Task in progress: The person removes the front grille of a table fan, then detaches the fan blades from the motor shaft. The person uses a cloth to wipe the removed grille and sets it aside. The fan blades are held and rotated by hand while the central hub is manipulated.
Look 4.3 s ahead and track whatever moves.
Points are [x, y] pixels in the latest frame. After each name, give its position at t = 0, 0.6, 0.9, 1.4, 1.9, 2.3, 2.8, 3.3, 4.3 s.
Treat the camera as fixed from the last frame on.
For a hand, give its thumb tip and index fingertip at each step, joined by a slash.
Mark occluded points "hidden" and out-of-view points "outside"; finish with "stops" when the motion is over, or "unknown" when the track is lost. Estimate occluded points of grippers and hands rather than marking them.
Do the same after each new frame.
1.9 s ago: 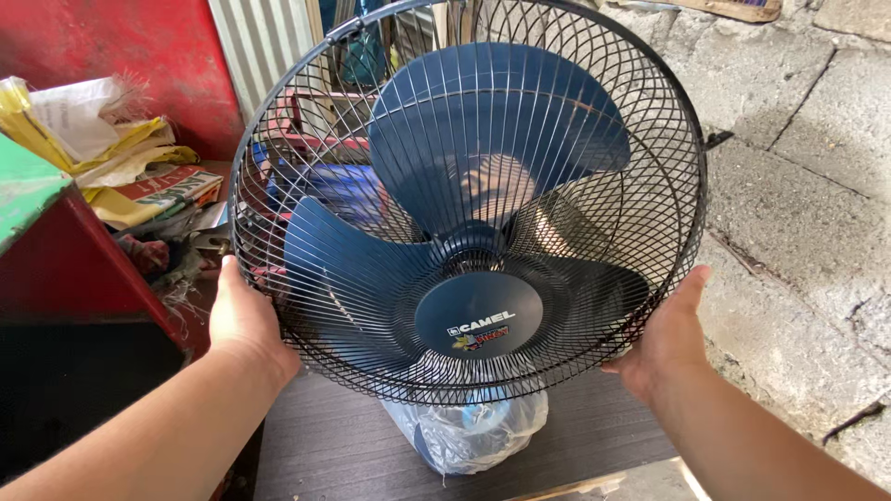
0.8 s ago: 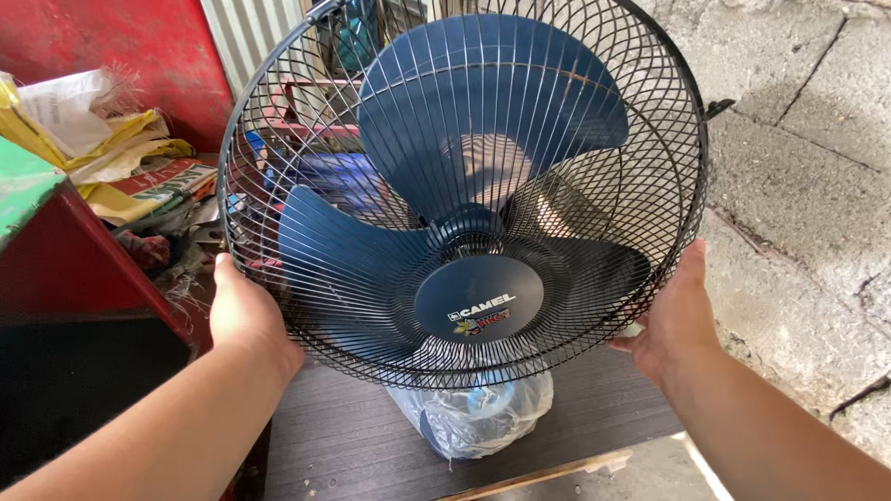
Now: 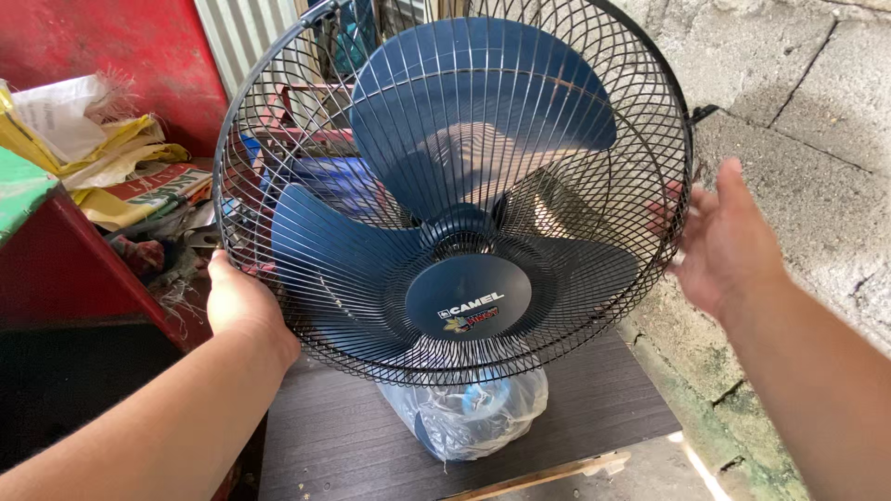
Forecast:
black wire front fan grille: [455, 212] [469, 214] [454, 217] [402, 201] [408, 170] [395, 179] [410, 193] [411, 190] [414, 179]
left hand: [213, 252]/[261, 259] [223, 247]/[274, 250] [185, 376]/[219, 329] [609, 389]/[597, 386] [609, 296]/[618, 273] [577, 334]/[600, 286] [577, 336]/[599, 292] [566, 329]/[594, 290] [565, 321]/[585, 293]
right hand: [733, 160]/[680, 194] [631, 329]/[609, 321] [611, 324]/[594, 319] [591, 316]/[574, 309] [575, 320]/[558, 316] [571, 313]/[552, 312] [569, 306]/[549, 306] [571, 311]/[553, 309] [569, 299]/[554, 295]

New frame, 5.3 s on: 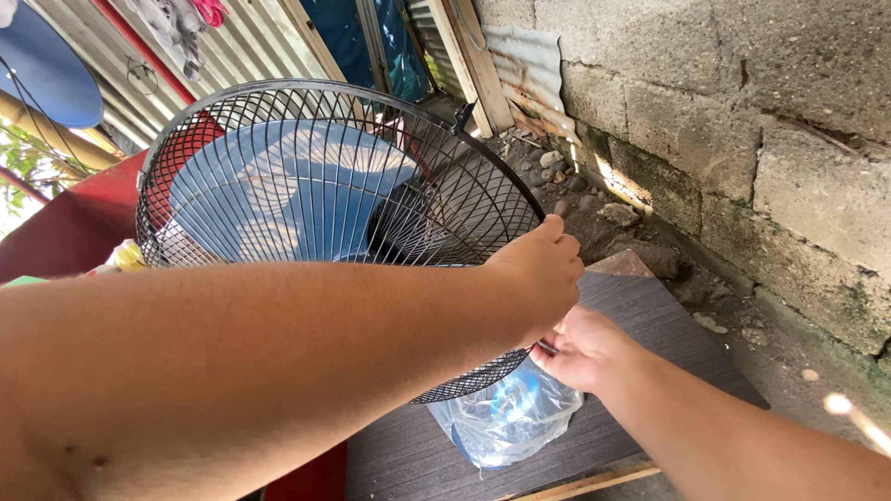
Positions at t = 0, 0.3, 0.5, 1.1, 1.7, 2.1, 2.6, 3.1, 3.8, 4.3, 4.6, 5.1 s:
black wire front fan grille: [341, 234] [333, 234] [331, 238] [335, 236] [334, 232] [334, 229] [340, 238] [362, 251] [383, 261] [398, 253] [406, 249] [389, 243]
left hand: [518, 336]/[544, 294] [517, 329]/[543, 294] [522, 333]/[544, 297] [525, 333]/[544, 295] [520, 330]/[542, 294] [524, 325]/[545, 291] [537, 325]/[555, 290] [561, 337]/[579, 287] [567, 332]/[611, 278] [483, 411]/[453, 324] [301, 356]/[214, 363] [226, 348]/[263, 344]
right hand: [543, 297]/[533, 300] [542, 311]/[540, 346] [536, 310]/[541, 336] [549, 311]/[548, 341] [560, 322]/[549, 341] [574, 309]/[553, 338] [609, 213]/[586, 220] [513, 125]/[510, 123] [524, 93]/[535, 109] [539, 91]/[545, 108] [546, 84]/[551, 104] [571, 87]/[578, 106]

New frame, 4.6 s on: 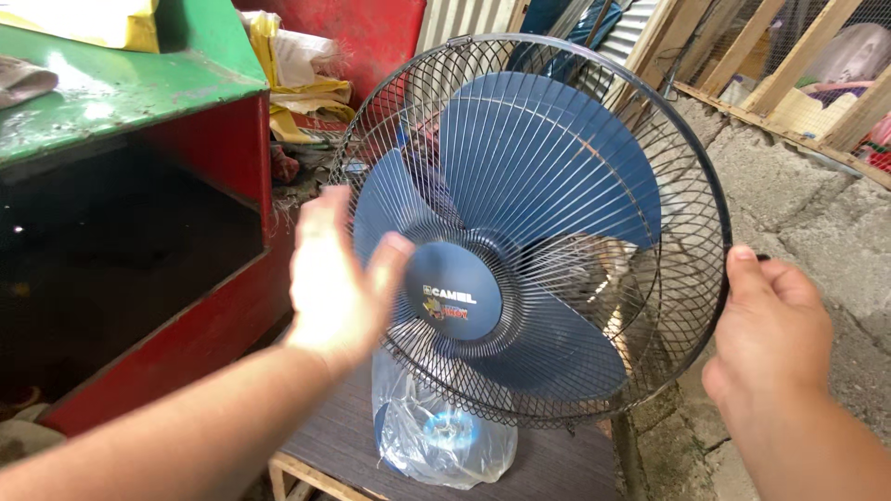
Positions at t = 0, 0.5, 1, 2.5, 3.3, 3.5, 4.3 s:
black wire front fan grille: [515, 244] [519, 230] [496, 227] [482, 227] [483, 237] [486, 242] [481, 229]
left hand: [402, 242]/[338, 183] [328, 175]/[334, 195] [325, 166]/[326, 191] [324, 146]/[344, 199] [317, 134]/[337, 195] [321, 134]/[340, 193] [299, 123]/[332, 181]
right hand: [746, 250]/[731, 264] [751, 267]/[738, 282] [743, 274]/[729, 282] [683, 247]/[717, 283] [720, 256]/[704, 306] [717, 263]/[702, 314] [723, 240]/[701, 285]

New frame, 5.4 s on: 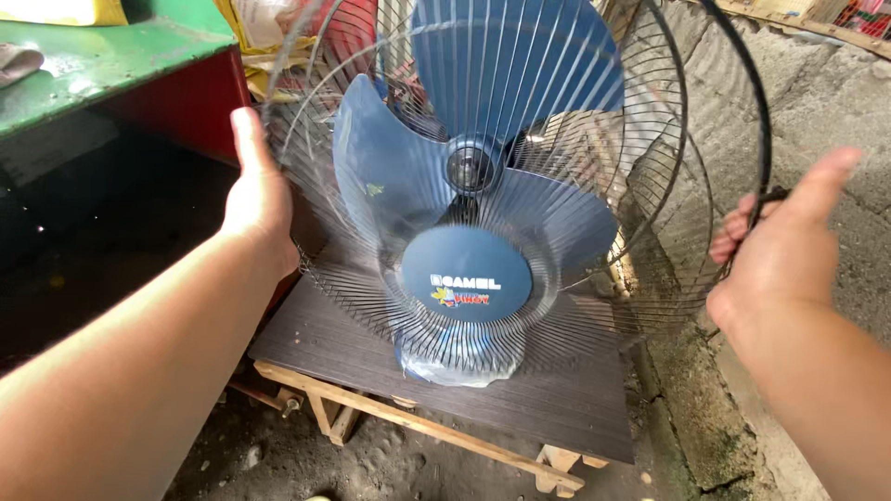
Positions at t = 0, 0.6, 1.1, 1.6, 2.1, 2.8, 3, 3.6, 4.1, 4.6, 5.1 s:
black wire front fan grille: [501, 188] [536, 197] [446, 289] outside outside hidden hidden hidden outside hidden outside
light grey cloth: [17, 63] [17, 63] [17, 63] [17, 63] [17, 63] [17, 63] [17, 63] [17, 63] [17, 63] [17, 63] outside
left hand: [240, 114]/[277, 178] [231, 142]/[303, 145] [184, 194]/[273, 198] [194, 319]/[270, 311] [60, 405]/[120, 406] outside outside unknown
right hand: [850, 163]/[756, 213] [837, 168]/[779, 211] [825, 181]/[780, 234] [859, 393]/[816, 385] outside/[618, 500] [525, 468]/[457, 374] [378, 403]/[356, 322] outside [168, 126]/[176, 129] [149, 76]/[174, 88] [137, 67]/[180, 85]

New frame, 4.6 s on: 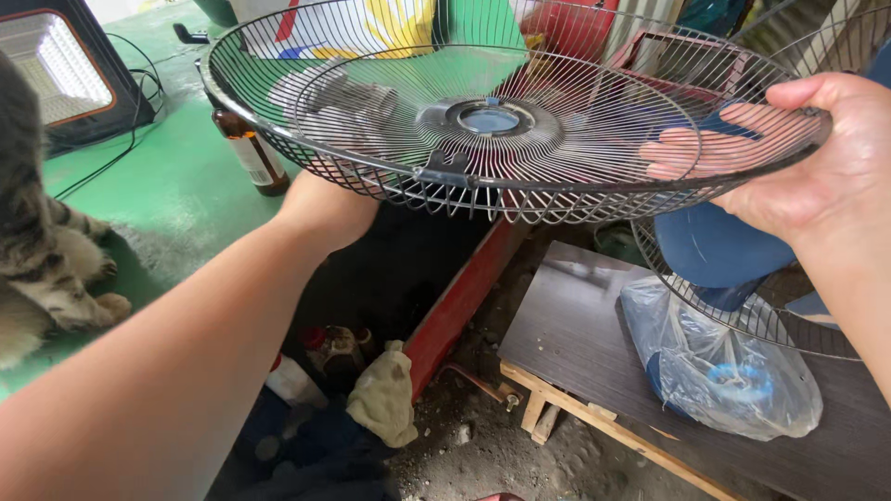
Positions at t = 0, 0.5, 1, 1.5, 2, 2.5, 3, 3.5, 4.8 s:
black wire front fan grille: [498, 120] [483, 107] [452, 103] [407, 128] [348, 115] [333, 122] stops
brown glass spray bottle: [248, 142] [248, 142] [224, 117] [157, 188] [146, 224] [108, 215] [60, 186] [187, 139] [142, 229]
light grey cloth: [337, 111] [356, 124] [345, 187] [336, 213] [316, 248] [309, 250] [275, 254] [322, 243] [537, 285]
left hand: [367, 177]/[372, 178] [351, 149]/[347, 138] [265, 136]/[215, 136] [217, 205]/[185, 206] [204, 240]/[170, 233] [177, 231]/[121, 228] [130, 209]/[33, 182] [263, 166]/[218, 159] [200, 243]/[139, 244]
right hand: [767, 88]/[723, 98] [730, 83]/[682, 97] [685, 70]/[629, 81] [584, 115]/[554, 125] [472, 128]/[453, 123] [460, 130]/[470, 161] [460, 145]/[477, 160] [293, 244]/[288, 172] [568, 236]/[549, 217]

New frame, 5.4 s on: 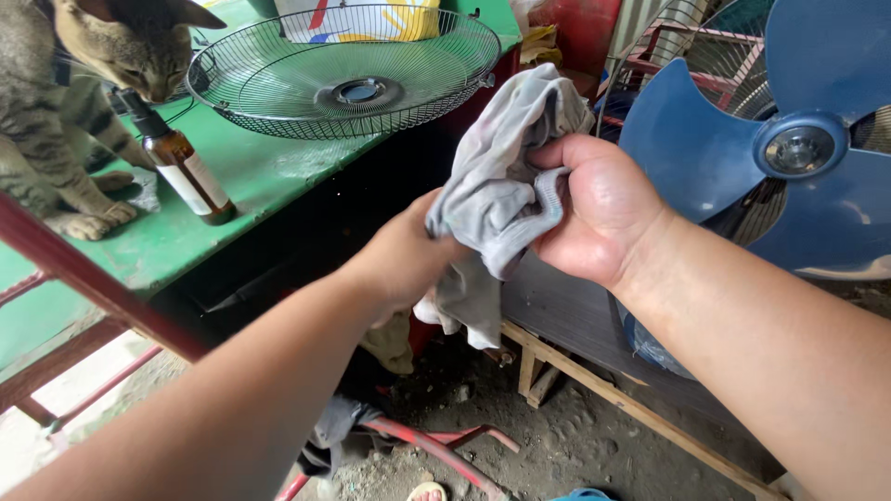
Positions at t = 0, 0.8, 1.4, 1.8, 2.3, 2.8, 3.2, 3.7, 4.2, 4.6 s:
blue three-blade fan propeller: [799, 146] [799, 146] [799, 146] [799, 146] [799, 146] [799, 146] [799, 146] [815, 168] [814, 170] [801, 176]
light grey cloth: [498, 195] [217, 212] [262, 201] [232, 191] [231, 223] [231, 223] [231, 223] [231, 223] hidden hidden
left hand: [476, 240]/[464, 192] [180, 171]/[120, 138] [208, 135]/[216, 143] [296, 169]/[251, 138] [385, 206]/[372, 185] [689, 244]/[688, 218] [749, 214]/[729, 224] [781, 186]/[751, 182] [760, 69]/[669, 80] [668, 23]/[614, 9]
right hand: [530, 146]/[491, 145] [555, 255]/[538, 266] [513, 238]/[497, 249] [515, 240]/[502, 253] [648, 212]/[634, 217] [808, 179]/[763, 205] [798, 161]/[741, 191] [790, 160]/[754, 187] [809, 166]/[767, 193] [806, 175]/[760, 202]

